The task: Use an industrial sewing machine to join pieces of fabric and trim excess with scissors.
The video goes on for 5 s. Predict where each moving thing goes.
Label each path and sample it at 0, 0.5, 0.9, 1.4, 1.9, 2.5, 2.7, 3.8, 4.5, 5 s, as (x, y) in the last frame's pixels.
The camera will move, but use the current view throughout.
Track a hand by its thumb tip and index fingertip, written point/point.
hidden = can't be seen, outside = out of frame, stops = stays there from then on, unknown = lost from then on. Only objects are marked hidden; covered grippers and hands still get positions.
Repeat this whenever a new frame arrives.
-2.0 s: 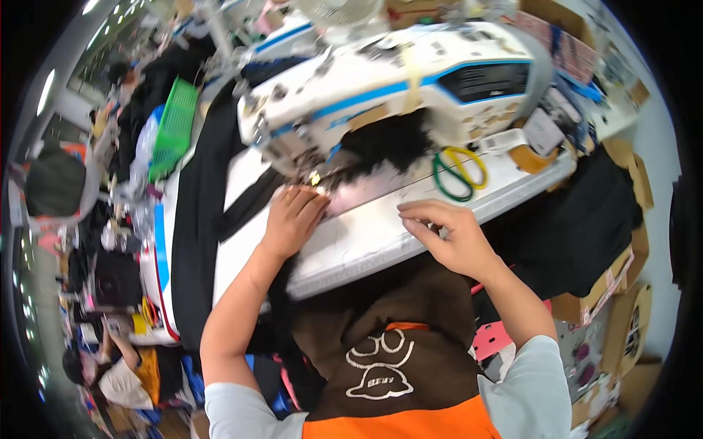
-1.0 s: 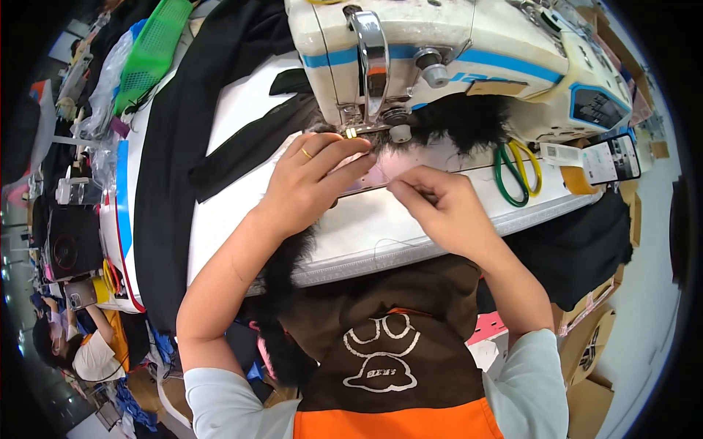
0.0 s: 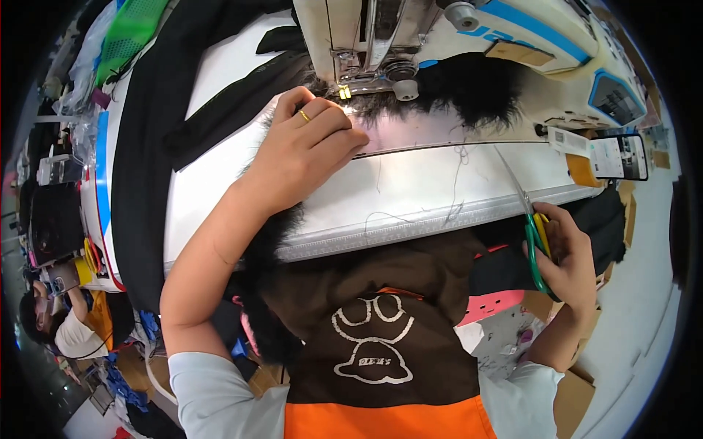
scissors with green and yellow handles: (534, 228) (465, 212) (527, 186) (533, 158) stops
left hand: (353, 145)/(360, 138) (350, 144)/(358, 136) (326, 144)/(337, 135) (321, 138)/(334, 129) (328, 138)/(337, 126) (330, 138)/(340, 129) (324, 138)/(332, 129) (310, 138)/(320, 129) (305, 137)/(314, 130) (311, 141)/(321, 130)
right hand: (536, 253)/(534, 204) (476, 238)/(471, 190) (519, 202)/(533, 178) (492, 171)/(497, 153) (400, 162)/(401, 129) (365, 145)/(365, 137) (460, 130)/(463, 122) (546, 122)/(562, 123) (543, 125)/(561, 125) (540, 127)/(557, 126)

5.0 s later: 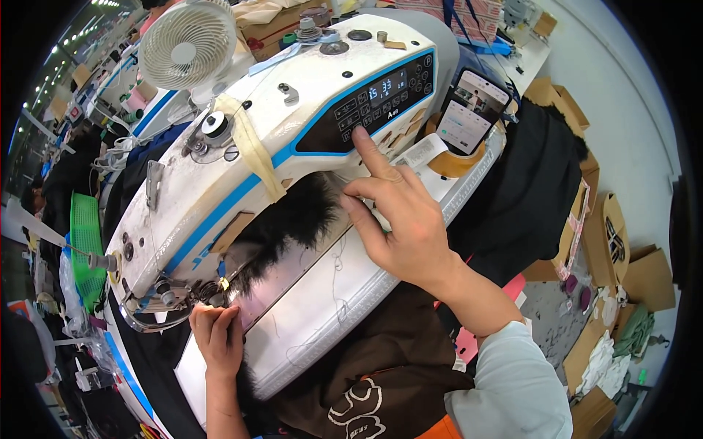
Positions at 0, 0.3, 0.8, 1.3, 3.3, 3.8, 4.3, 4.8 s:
right hand: (351, 201)/(357, 192) (352, 201)/(358, 192) (350, 204)/(353, 195) (350, 205)/(355, 197) (348, 207)/(356, 200) (347, 209)/(354, 200) (349, 212)/(355, 203) (384, 180)/(391, 172)

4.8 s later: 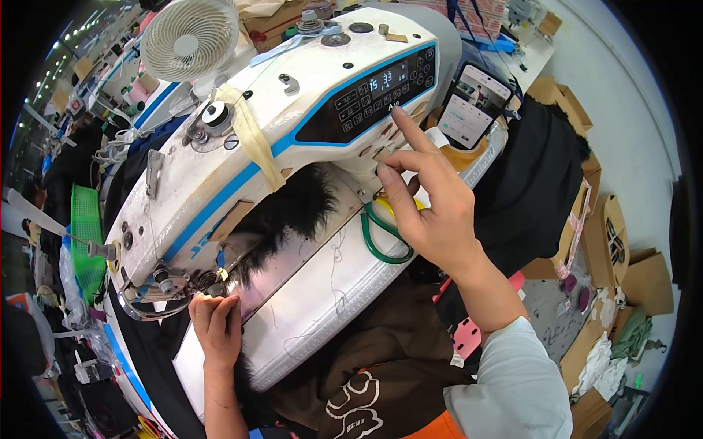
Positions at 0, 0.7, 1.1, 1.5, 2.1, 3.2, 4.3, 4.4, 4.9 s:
right hand: (384, 172)/(391, 164) (364, 186)/(370, 178) (369, 182)/(373, 175) (371, 179)/(376, 172) (354, 179)/(358, 171) (384, 176)/(387, 163) (372, 178)/(370, 142) (371, 180)/(367, 141) (365, 184)/(364, 130)

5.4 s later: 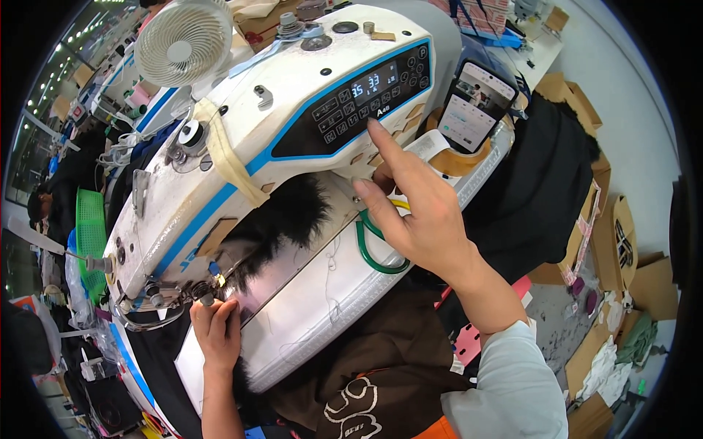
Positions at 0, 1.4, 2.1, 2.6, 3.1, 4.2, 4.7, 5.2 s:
right hand: (365, 187)/(370, 121) (387, 141)/(402, 124) (385, 149)/(400, 125) (386, 149)/(401, 123) (395, 158)/(410, 132) (389, 167)/(400, 140) (389, 158)/(399, 129) (391, 150)/(404, 117)

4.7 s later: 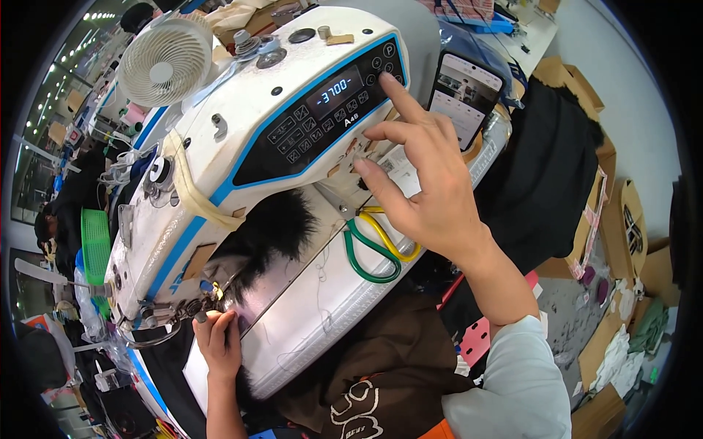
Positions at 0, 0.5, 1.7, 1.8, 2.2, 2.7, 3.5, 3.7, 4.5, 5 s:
right hand: (368, 166)/(374, 135) (370, 157)/(380, 121) (373, 181)/(378, 153) (373, 181)/(379, 153) (374, 182)/(377, 153) (376, 167)/(380, 141) (374, 148)/(376, 122) (377, 147)/(376, 122) (378, 154)/(382, 125) (383, 150)/(388, 120)

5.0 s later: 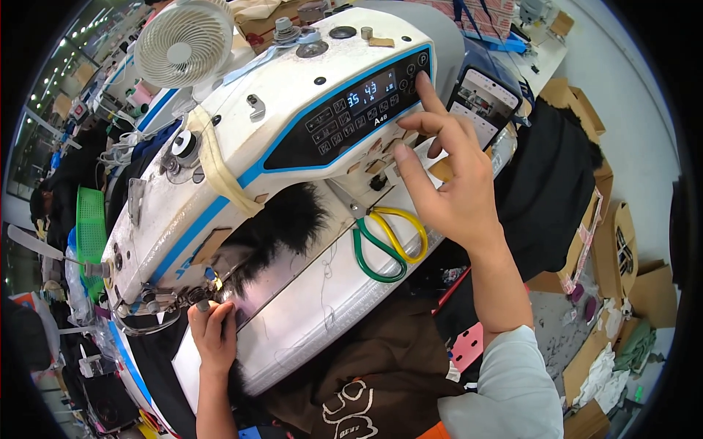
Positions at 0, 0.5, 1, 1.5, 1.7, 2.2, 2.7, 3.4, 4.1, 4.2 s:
left hand: (230, 312)/(227, 305) (228, 310)/(227, 306) (230, 312)/(227, 306) (230, 312)/(227, 304) (226, 311)/(225, 306) (225, 311)/(225, 306) (226, 309)/(226, 304) (233, 320)/(229, 315) (244, 304)/(236, 297) (244, 303)/(235, 296)
right hand: (400, 153)/(409, 125) (397, 155)/(404, 126) (393, 156)/(398, 125) (392, 170)/(398, 139) (393, 183)/(400, 153) (402, 149)/(411, 117) (405, 155)/(409, 125) (246, 327)/(236, 313) (306, 290)/(299, 279) (300, 290)/(291, 279)

